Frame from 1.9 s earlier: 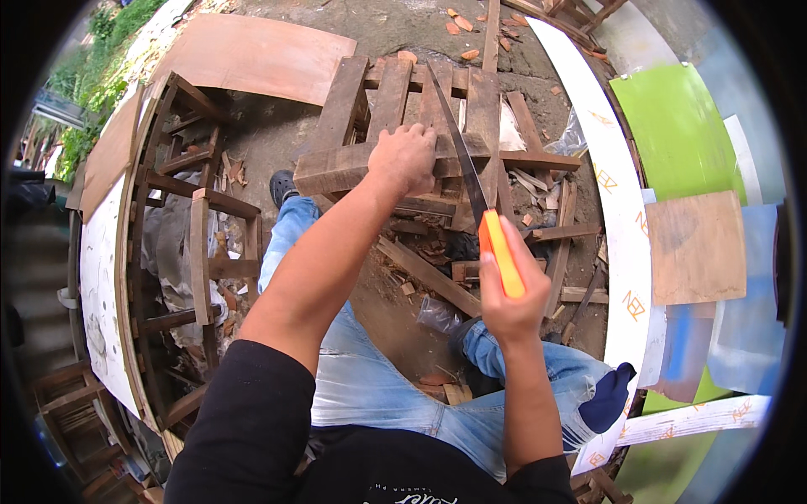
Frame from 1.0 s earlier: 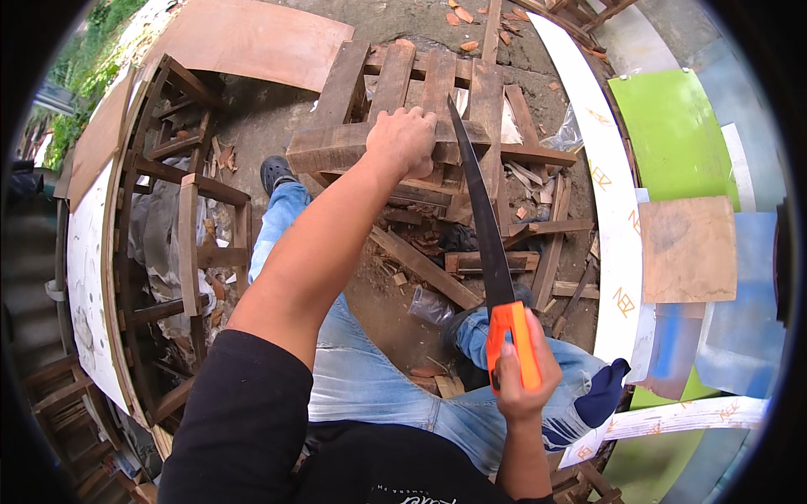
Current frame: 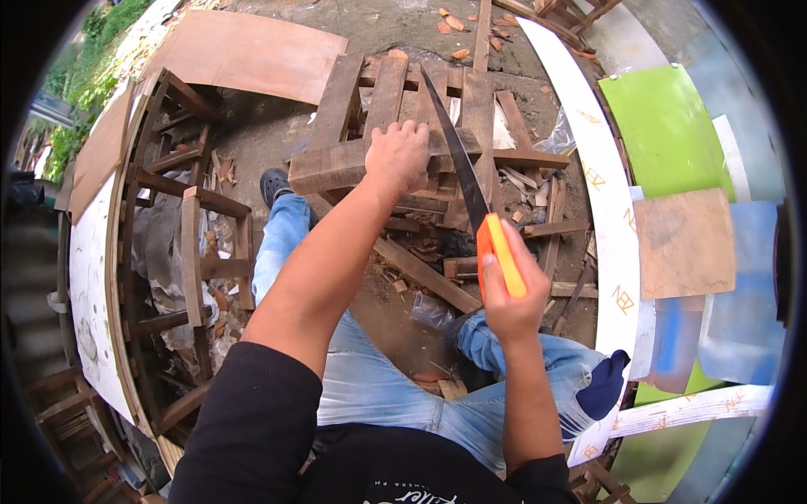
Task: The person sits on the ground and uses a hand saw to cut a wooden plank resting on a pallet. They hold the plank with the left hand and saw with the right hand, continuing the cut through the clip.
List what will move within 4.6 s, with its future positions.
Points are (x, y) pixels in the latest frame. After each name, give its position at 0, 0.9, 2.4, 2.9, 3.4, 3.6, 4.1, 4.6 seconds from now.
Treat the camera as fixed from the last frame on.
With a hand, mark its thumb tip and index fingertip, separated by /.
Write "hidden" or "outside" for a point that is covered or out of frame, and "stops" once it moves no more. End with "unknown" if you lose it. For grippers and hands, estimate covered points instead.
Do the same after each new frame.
hand saw with orange handle: (473, 195) (495, 266) (466, 165) (468, 164) (487, 232) (472, 177) (471, 181) (493, 244)
thick wooden plank: (382, 157) (385, 161) (385, 166) (384, 167) (387, 168) (380, 162) (386, 171) (390, 172)
right hand: (489, 272)/(505, 239) (511, 338)/(527, 303) (483, 238)/(497, 205) (490, 235)/(502, 202) (505, 307)/(520, 269) (495, 242)/(505, 208) (490, 252)/(504, 214) (513, 314)/(528, 274)

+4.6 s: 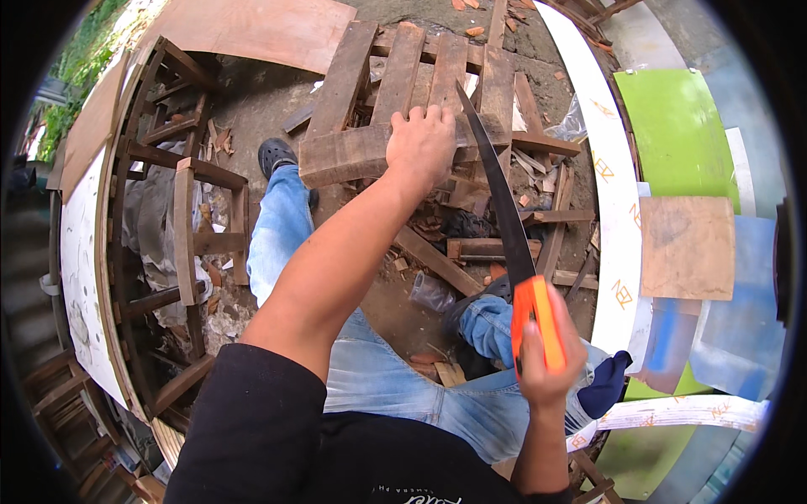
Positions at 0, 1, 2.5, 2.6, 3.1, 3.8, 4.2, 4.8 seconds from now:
hand saw with orange handle: (512, 233) (512, 225) (506, 190) (493, 144) (506, 188) (512, 196) (545, 229) (513, 222)
thick wooden plank: (400, 146) (400, 148) (404, 156) (404, 154) (397, 146) (393, 130) (391, 127) (391, 136)
left hand: (433, 156)/(439, 122) (437, 153)/(440, 120) (439, 158)/(444, 126) (439, 157)/(443, 125) (436, 148)/(437, 119) (421, 132)/(425, 109) (420, 132)/(424, 109) (418, 148)/(427, 103)
right hand: (528, 309)/(547, 268) (530, 312)/(548, 272) (534, 293)/(546, 251) (521, 212)/(529, 180) (525, 269)/(543, 231) (530, 273)/(546, 236) (551, 330)/(568, 294) (529, 317)/(538, 281)

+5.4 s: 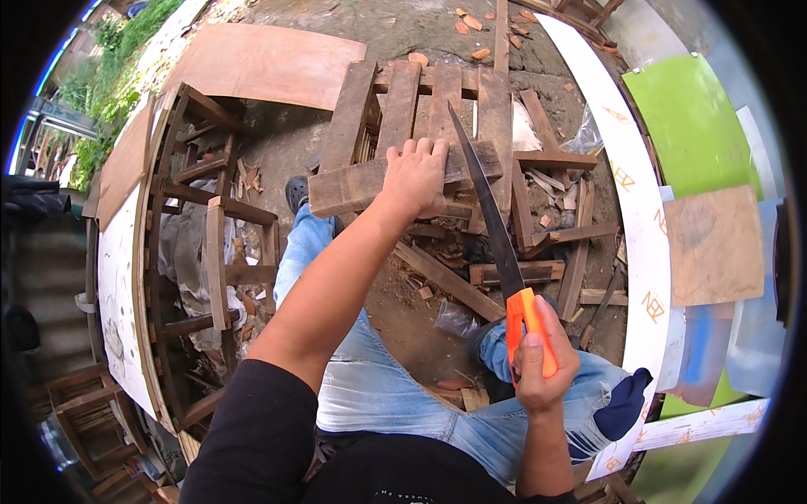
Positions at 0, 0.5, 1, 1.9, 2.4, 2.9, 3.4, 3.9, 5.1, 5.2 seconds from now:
hand saw with orange handle: (501, 246) (505, 263) (501, 228) (518, 297) (502, 245) (487, 184) (495, 206) (520, 293) (518, 269) (523, 293)
left hand: (430, 192)/(437, 147) (450, 207)/(437, 151) (447, 202)/(438, 151) (451, 200)/(446, 157) (447, 187)/(447, 160) (445, 182)/(448, 161) (447, 181)/(449, 159) (451, 191)/(452, 156) (451, 195)/(450, 155) (453, 198)/(452, 154)
right hand: (529, 335)/(535, 301) (528, 355)/(538, 318) (529, 293)/(531, 261) (540, 384)/(546, 350) (527, 323)/(532, 290) (518, 252)/(521, 221) (526, 283)/(528, 253) (541, 393)/(549, 359) (543, 358)/(550, 325) (544, 388)/(552, 353)

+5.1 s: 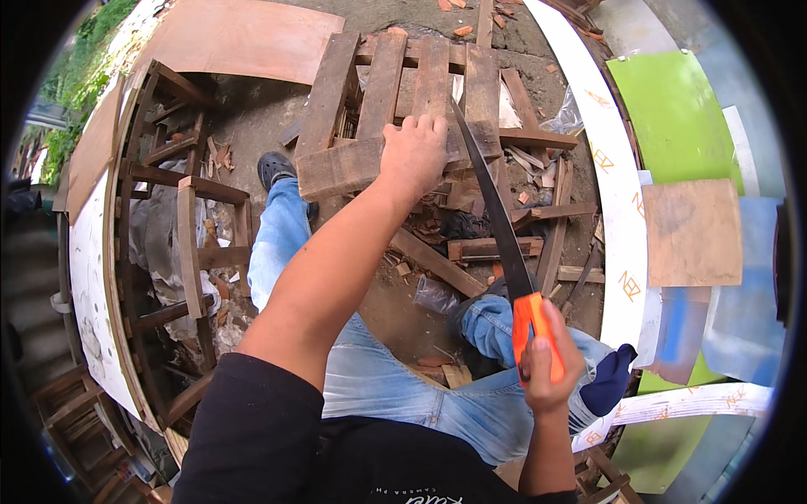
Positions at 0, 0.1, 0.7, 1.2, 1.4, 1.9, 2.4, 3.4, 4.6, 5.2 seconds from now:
hand saw with orange handle: (507, 246) (512, 270) (508, 266) (494, 199) (512, 273) (493, 187) (515, 247) (504, 237) (509, 248) (502, 200)
left hand: (434, 170)/(434, 129) (435, 173)/(435, 128) (431, 165)/(435, 132) (430, 162)/(433, 130) (433, 169)/(435, 130) (445, 167)/(452, 141) (449, 172)/(451, 136) (429, 168)/(441, 135) (443, 167)/(447, 139) (444, 166)/(451, 133)
right hand: (533, 335)/(539, 302) (536, 365)/(542, 330) (527, 360)/(535, 327) (524, 274)/(528, 240) (535, 371)/(542, 336) (516, 261)/(520, 231) (537, 337)/(545, 305) (525, 336)/(532, 303) (526, 343)/(536, 309) (522, 282)/(529, 248)

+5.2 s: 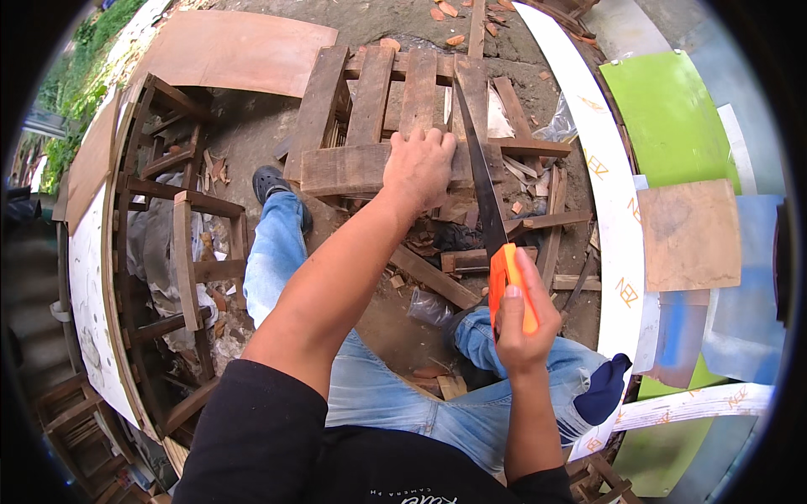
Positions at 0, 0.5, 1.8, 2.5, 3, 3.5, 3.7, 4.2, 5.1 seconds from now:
hand saw with orange handle: (489, 214) (492, 214) (482, 232) (478, 204) (484, 225) (472, 193) (474, 194) (485, 201) (484, 196)
thick wooden plank: (402, 168) (406, 171) (387, 165) (390, 168) (395, 169) (390, 165) (389, 163) (392, 148) (396, 159)
left hand: (433, 179)/(440, 146) (437, 181)/(446, 148) (422, 172)/(417, 138) (427, 173)/(424, 141) (428, 170)/(431, 147) (439, 182)/(425, 135) (429, 186)/(417, 141) (442, 171)/(428, 124) (444, 173)/(438, 139)
right hand: (510, 295)/(517, 262) (510, 298)/(520, 261) (496, 308)/(509, 270) (495, 276)/(505, 239) (507, 301)/(515, 264) (490, 269)/(494, 241) (494, 272)/(499, 242) (498, 281)/(511, 246) (498, 272)/(511, 236)

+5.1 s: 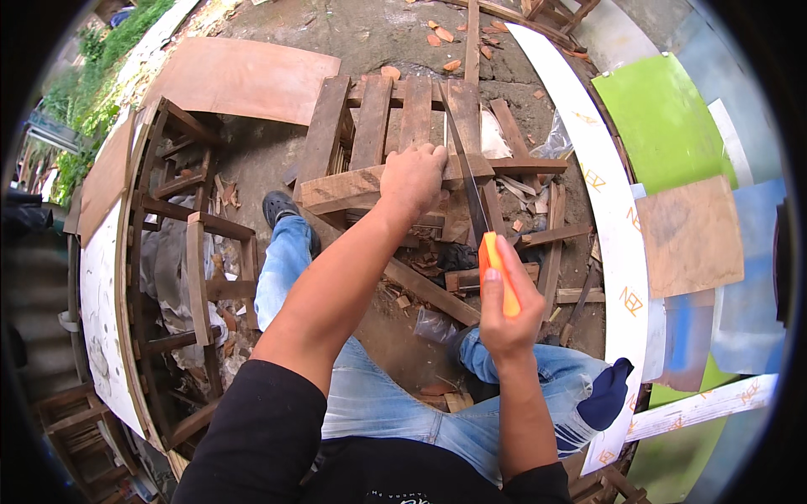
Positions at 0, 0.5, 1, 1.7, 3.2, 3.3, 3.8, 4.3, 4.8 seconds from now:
hand saw with orange handle: (477, 210) (492, 286) (487, 259) (482, 214) (499, 243) (496, 244) (502, 251) (498, 263) (498, 263)
left hand: (443, 193)/(436, 161) (444, 197)/(440, 165) (447, 193)/(438, 160) (450, 204)/(444, 172) (441, 192)/(421, 142) (442, 191)/(421, 142) (439, 191)/(419, 145) (433, 199)/(427, 161) (435, 192)/(425, 153)
right hand: (493, 280)/(504, 246) (505, 370)/(520, 334) (499, 348)/(514, 315) (496, 278)/(506, 245) (519, 333)/(530, 301) (517, 333)/(528, 300) (525, 336)/(536, 303) (521, 347)/(531, 313) (519, 351)/(534, 315)

